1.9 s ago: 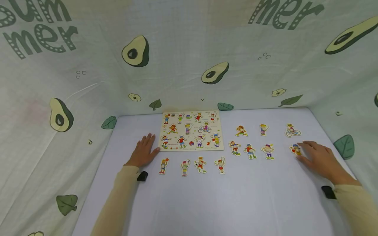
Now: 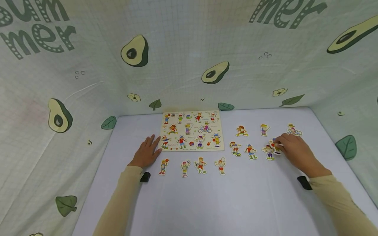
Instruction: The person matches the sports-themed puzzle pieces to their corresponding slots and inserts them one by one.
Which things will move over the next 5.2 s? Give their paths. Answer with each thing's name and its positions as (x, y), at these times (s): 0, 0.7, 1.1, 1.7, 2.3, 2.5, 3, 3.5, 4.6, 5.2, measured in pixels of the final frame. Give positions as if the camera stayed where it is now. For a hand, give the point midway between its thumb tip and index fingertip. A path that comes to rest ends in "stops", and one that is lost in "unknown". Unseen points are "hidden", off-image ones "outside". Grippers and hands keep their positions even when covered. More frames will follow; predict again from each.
puzzle piece of child with blue cap, yellow shirt and red paddle: (276, 147) (241, 144) (228, 143) (218, 141) stops
right hand: (280, 147) (243, 142) (231, 142) (220, 140) (218, 140) (218, 141) (223, 140) (243, 144) (274, 153) (272, 153)

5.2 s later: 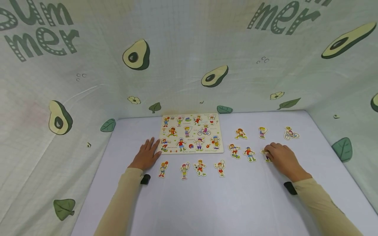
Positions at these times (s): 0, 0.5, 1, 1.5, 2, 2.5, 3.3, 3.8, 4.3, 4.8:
puzzle piece of baseball player in purple and white: (267, 155) (267, 152) (258, 148) (241, 143) (222, 142) (210, 142) (200, 142) stops
right hand: (270, 155) (271, 152) (260, 147) (242, 142) (223, 143) (210, 144) (200, 143) (198, 143) (198, 144) (203, 143)

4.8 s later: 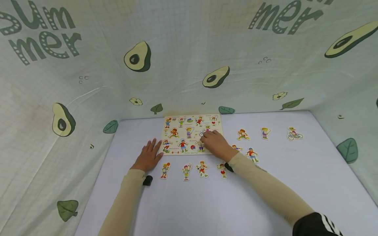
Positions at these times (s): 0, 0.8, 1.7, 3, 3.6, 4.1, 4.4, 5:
puzzle piece of skater in red shirt and blue trousers: (252, 155) hidden (252, 156) (252, 154) (242, 150) (224, 145) (213, 144) (196, 144)
right hand: (205, 144) (238, 148) (255, 156) (255, 154) (244, 150) (224, 146) (214, 146) (196, 144)

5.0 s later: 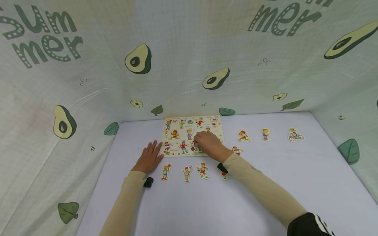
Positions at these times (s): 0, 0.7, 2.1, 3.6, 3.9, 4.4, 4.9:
puzzle piece of skater in red shirt and blue trousers: (197, 145) (185, 146) stops
right hand: (197, 146) (185, 147) (184, 147) (241, 150) (246, 151) (241, 155) (240, 155)

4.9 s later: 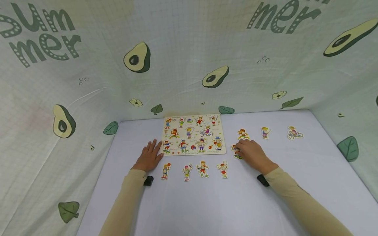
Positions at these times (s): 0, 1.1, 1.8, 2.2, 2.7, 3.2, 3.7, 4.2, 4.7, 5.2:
puzzle piece of skateboarder: (237, 151) (223, 145) (203, 143) (195, 145) (184, 147) (174, 146) (168, 147) stops
right hand: (239, 153) (225, 144) (203, 143) (193, 144) (182, 147) (173, 146) (168, 146) (166, 145) (165, 145) (176, 141)

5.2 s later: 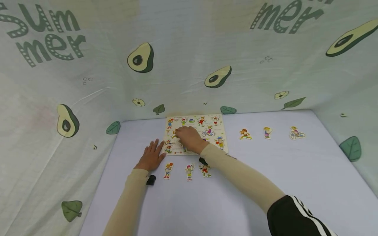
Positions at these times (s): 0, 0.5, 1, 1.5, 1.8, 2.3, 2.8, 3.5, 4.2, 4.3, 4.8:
puzzle piece of tennis player in white and red: (226, 171) (226, 171) (226, 171) (226, 171) (226, 171) (226, 170) (227, 162) (228, 136) (220, 123) (219, 122) (217, 121)
right hand: (178, 141) (202, 147) (220, 161) (229, 172) (229, 173) (227, 172) (228, 162) (229, 135) (222, 122) (221, 121) (219, 120)

